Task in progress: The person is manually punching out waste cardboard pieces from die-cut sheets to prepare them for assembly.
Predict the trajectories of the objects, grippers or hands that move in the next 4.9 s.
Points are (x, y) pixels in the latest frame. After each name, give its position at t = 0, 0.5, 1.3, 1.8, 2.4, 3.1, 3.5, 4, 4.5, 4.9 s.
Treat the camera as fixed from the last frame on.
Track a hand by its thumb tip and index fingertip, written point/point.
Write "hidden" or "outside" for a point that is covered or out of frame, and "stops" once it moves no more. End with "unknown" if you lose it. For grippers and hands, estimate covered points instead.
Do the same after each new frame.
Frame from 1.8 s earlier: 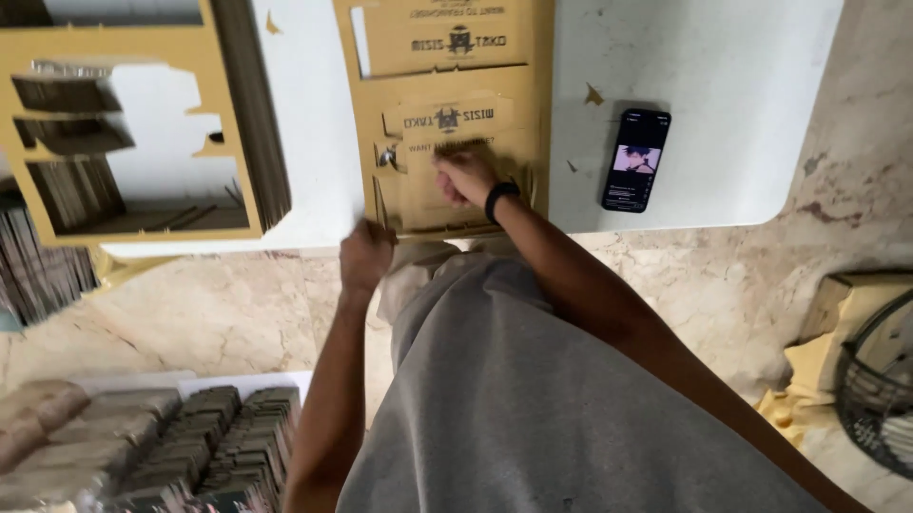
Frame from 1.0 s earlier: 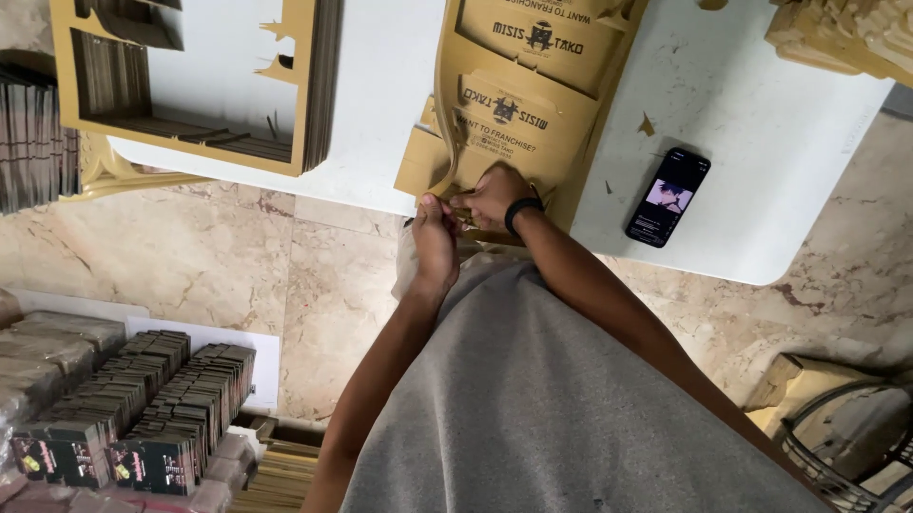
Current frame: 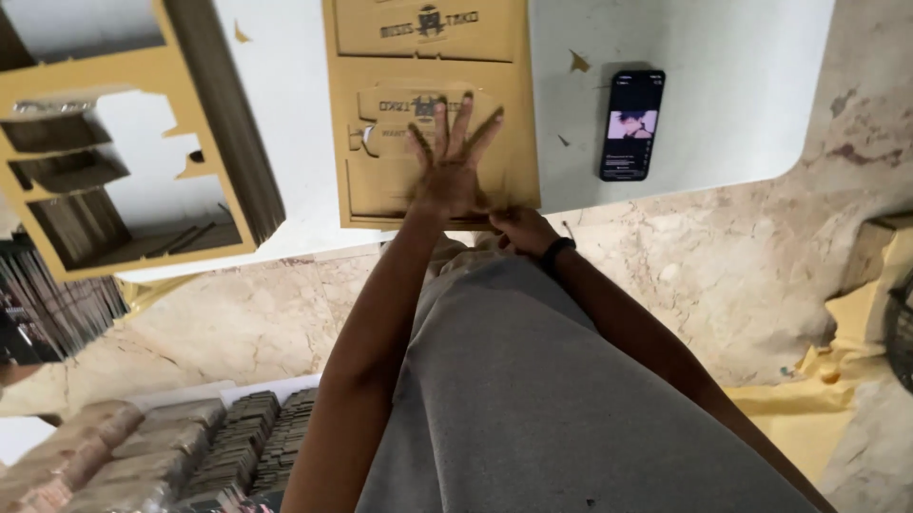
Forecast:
left hand: (485, 203)/(497, 119) (477, 196)/(490, 118) (484, 104)/(409, 46) (480, 100)/(394, 46) (481, 100)/(393, 42) (490, 109)/(401, 46) (483, 111)/(418, 63) (485, 124)/(421, 60) (480, 123)/(421, 60) (471, 117)/(422, 65)
right hand: (485, 211)/(496, 223) (501, 210)/(507, 227) (494, 116)/(517, 121) (497, 117)/(508, 125) (487, 112)/(508, 112) (512, 143)/(514, 131) (496, 142)/(501, 137) (495, 163)/(512, 174) (483, 165)/(497, 179) (472, 170)/(490, 181)

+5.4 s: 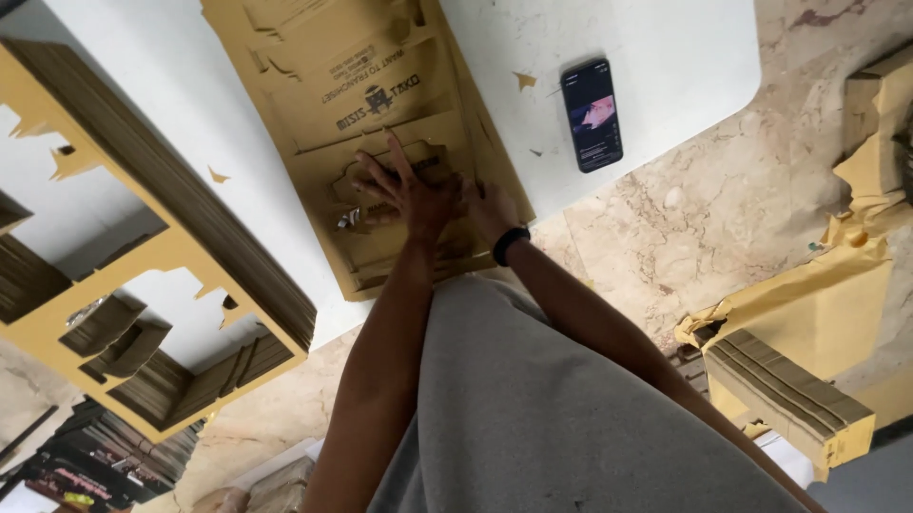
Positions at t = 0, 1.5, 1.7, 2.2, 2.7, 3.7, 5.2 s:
stack of printed die-cut cardboard sheets: (388, 131) (385, 136) (386, 133) (389, 132) (392, 137) (422, 187) (429, 170)
bunch of cardboard waste frames: hidden hidden hidden (391, 137) (392, 137) (392, 153) (349, 313)
left hand: (457, 168)/(386, 133) (435, 163)/(378, 140) (437, 163)/(377, 141) (366, 174)/(334, 131) (340, 167)/(312, 146) (270, 285)/(236, 246) outside
right hand: (463, 177)/(464, 197) (458, 166)/(461, 185) (466, 157)/(471, 171) (455, 152)/(455, 180) (454, 158)/(457, 193) (560, 135)/(523, 165) (563, 318)/(536, 313)

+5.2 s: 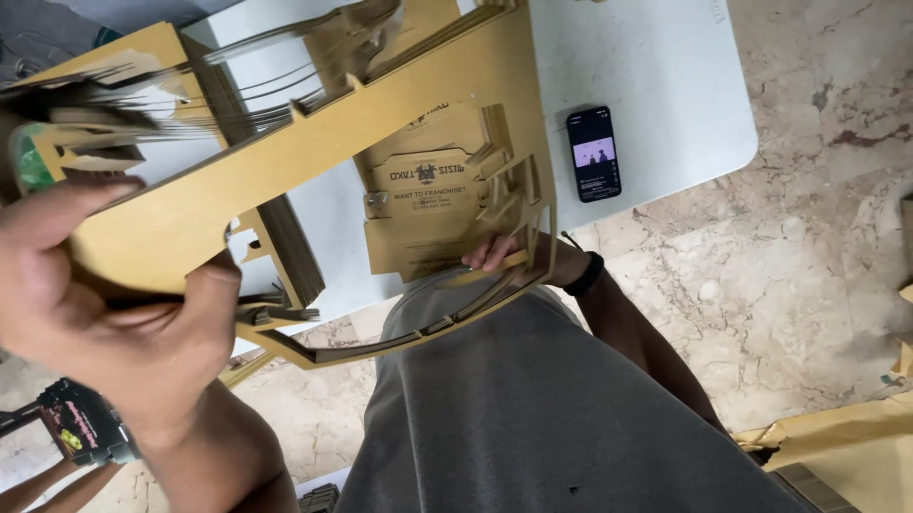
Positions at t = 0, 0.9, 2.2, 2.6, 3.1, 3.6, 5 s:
bunch of cardboard waste frames: (307, 148) (307, 184) outside outside (164, 198) (192, 198) (175, 198)
left hand: (188, 256)/(121, 190) (183, 296)/(104, 251) outside outside (139, 249)/(105, 211) (155, 238)/(140, 213) (142, 238)/(126, 211)
right hand: (515, 277)/(492, 270) (541, 90)/(550, 48) (107, 260)/(51, 218) (74, 237)/(32, 185) (232, 214)/(219, 164) (245, 206)/(245, 162) (276, 272)/(294, 259)

